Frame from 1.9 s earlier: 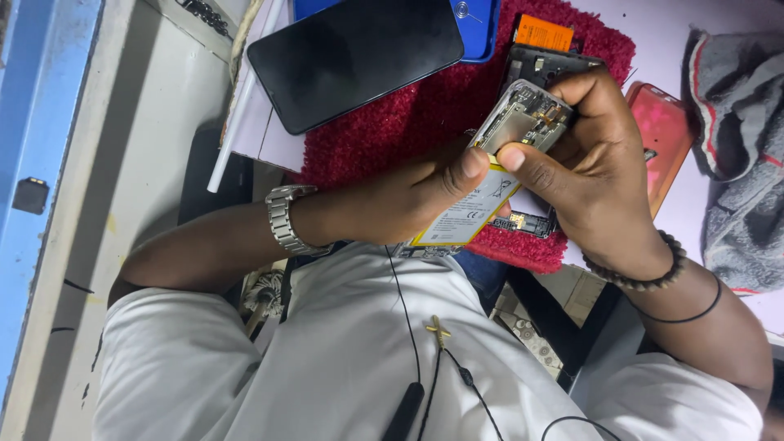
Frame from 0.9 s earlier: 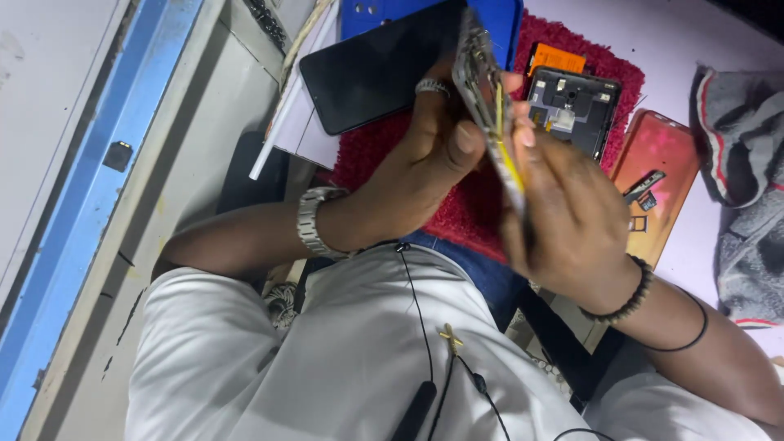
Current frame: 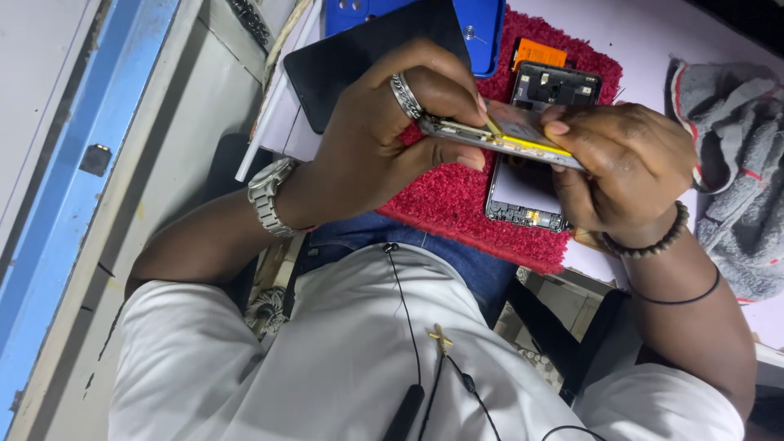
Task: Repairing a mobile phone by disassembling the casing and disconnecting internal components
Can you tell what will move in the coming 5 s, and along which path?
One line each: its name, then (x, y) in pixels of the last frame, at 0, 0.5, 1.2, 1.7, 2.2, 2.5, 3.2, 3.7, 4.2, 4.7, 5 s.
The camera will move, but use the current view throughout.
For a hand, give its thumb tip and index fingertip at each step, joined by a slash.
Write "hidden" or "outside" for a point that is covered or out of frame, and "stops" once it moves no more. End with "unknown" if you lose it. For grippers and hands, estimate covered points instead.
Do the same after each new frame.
opened phone with yellow-edged battery: (514, 138) (505, 141) (472, 201) (457, 167) (460, 154) (461, 154) (464, 151) (467, 155) stops
left hand: (488, 157)/(485, 123) (472, 126)/(474, 136) (480, 181)/(470, 158) (461, 157)/(440, 137) (457, 155)/(452, 125) (446, 132)/(452, 123) (428, 112)/(455, 124) (465, 138)/(457, 121) (466, 150)/(453, 122) (475, 156)/(455, 124) (472, 148)/(451, 127)
right hand: (564, 161)/(555, 129) (539, 162)/(538, 135) (497, 202)/(498, 201) (499, 189)/(489, 169) (488, 171)/(481, 156) (485, 170)/(481, 152) (485, 163)/(478, 149) (498, 167)/(485, 162) (486, 173)/(485, 162) stops

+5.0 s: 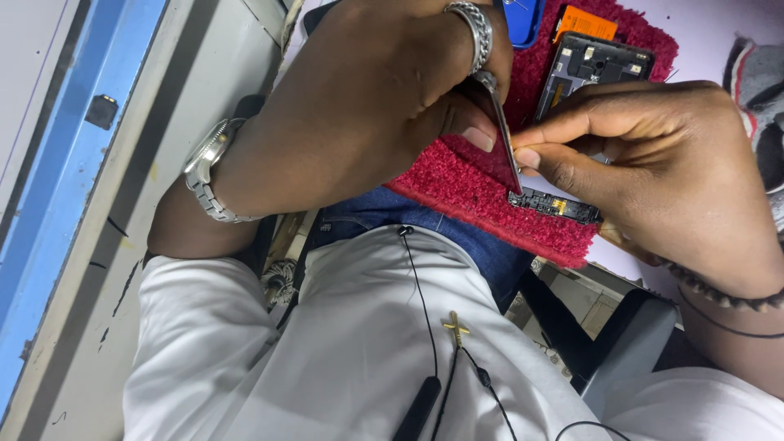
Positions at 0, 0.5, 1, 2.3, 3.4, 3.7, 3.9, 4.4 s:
left hand: (503, 124)/(483, 98) (498, 118)/(495, 108) (494, 115)/(490, 89) (493, 109)/(496, 83) (495, 108)/(490, 63) (488, 108)/(487, 60) (487, 105)/(489, 62) (487, 103)/(469, 66)

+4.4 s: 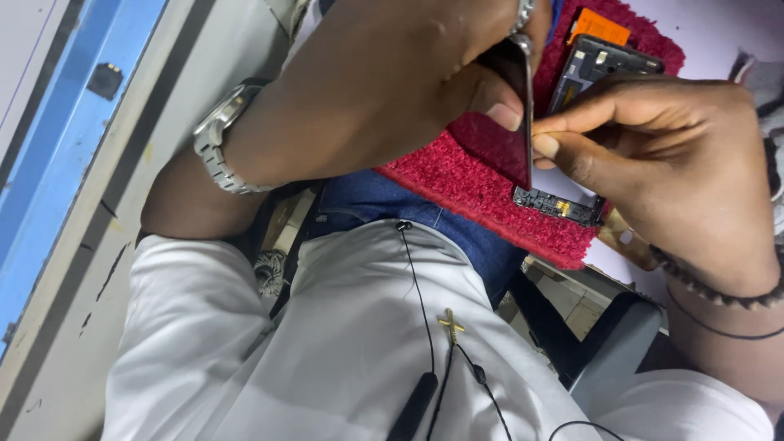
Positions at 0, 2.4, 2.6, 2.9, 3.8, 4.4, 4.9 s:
opened phone with yellow-edged battery: (505, 123) (493, 151) (485, 146) (484, 150) (491, 147) stops
green-handled screwdriver: hidden hidden hidden (721, 123) (675, 116) (655, 112) (659, 93)
left hand: (508, 95)/(494, 56) (489, 47)/(575, 87) (488, 27)/(576, 67) (508, 31)/(577, 83) (502, 35)/(568, 84) (497, 28)/(559, 84) (493, 24)/(560, 72)

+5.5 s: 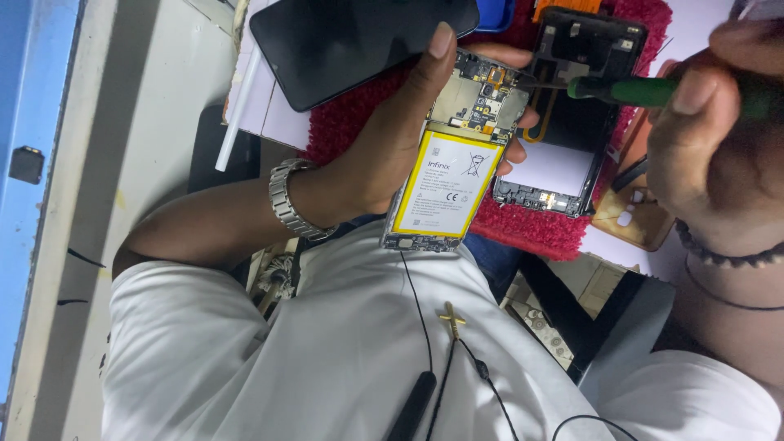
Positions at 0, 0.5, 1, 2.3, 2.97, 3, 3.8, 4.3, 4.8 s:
opened phone with yellow-edged battery: (459, 153) (453, 154) (449, 155) (461, 154) (467, 159) (467, 158) (459, 162) (464, 168) (548, 210)
green-handled screwdriver: (637, 92) (639, 101) (636, 89) (642, 92) (637, 116) (636, 110) (655, 95) (695, 118) (720, 132)
left hand: (438, 34)/(527, 64) (437, 38)/(528, 68) (432, 38)/(524, 69) (440, 37)/(525, 75) (456, 53)/(540, 82) (457, 51)/(538, 90) (444, 49)/(530, 121) (416, 39)/(540, 96) (515, 81)/(636, 142)
right hand: (716, 69)/(713, 49) (688, 132)/(671, 96) (663, 95)/(656, 88) (659, 97)/(689, 66) (595, 162)/(574, 121) (616, 142)/(609, 103) (710, 78)/(716, 66) outside/(773, 112) unknown

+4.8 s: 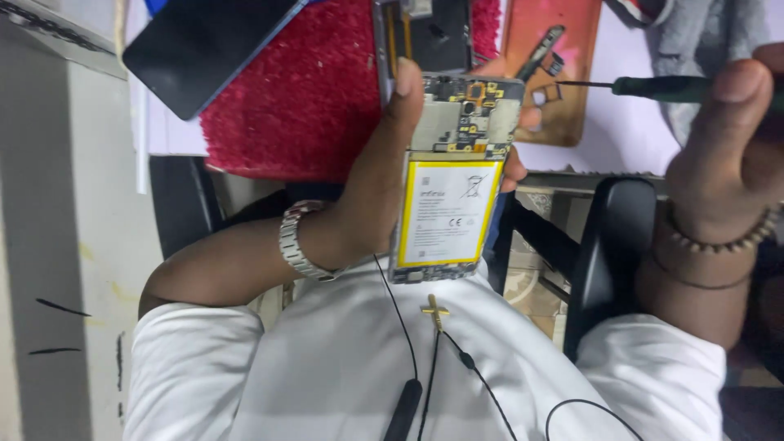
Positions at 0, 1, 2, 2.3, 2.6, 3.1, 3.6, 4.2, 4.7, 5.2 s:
opened phone with yellow-edged battery: (456, 178) (527, 188) (442, 177) (405, 154) (394, 150) (391, 149) (390, 152) (383, 155) (378, 166) (373, 167)
green-handled screwdriver: (630, 119) (678, 139) (565, 130) (526, 127) (513, 137) (524, 128) (522, 127) (589, 129) (586, 146) (606, 145)
left hand: (401, 75)/(521, 120) (475, 102)/(538, 71) (439, 74)/(517, 104) (386, 50)/(476, 75) (373, 46)/(468, 84) (375, 46)/(465, 84) (371, 48)/(464, 84) (369, 57)/(461, 80) (373, 73)/(435, 92) (365, 76)/(431, 97)

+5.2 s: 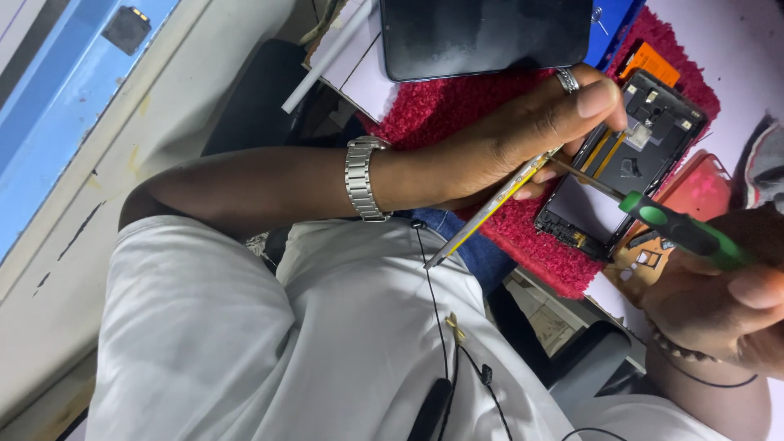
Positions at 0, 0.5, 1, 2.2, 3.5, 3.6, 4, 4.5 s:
green-handled screwdriver: (674, 227) (673, 225) (665, 170) (660, 186) (662, 170) (666, 175) (657, 180) (664, 186)
left hand: (601, 95)/(612, 136) (601, 94)/(613, 137) (608, 94)/(618, 136) (603, 109)/(614, 137) (598, 105)/(610, 139) (595, 105)/(608, 139) (598, 104)/(607, 141) (566, 63)/(617, 134)
right hand: (752, 261)/(754, 273) (765, 281)/(750, 254) (708, 204)/(725, 199) (774, 176)/(710, 225) (767, 162)/(713, 206) (742, 163)/(704, 208) (774, 171)/(705, 218) (779, 219)/(697, 237)

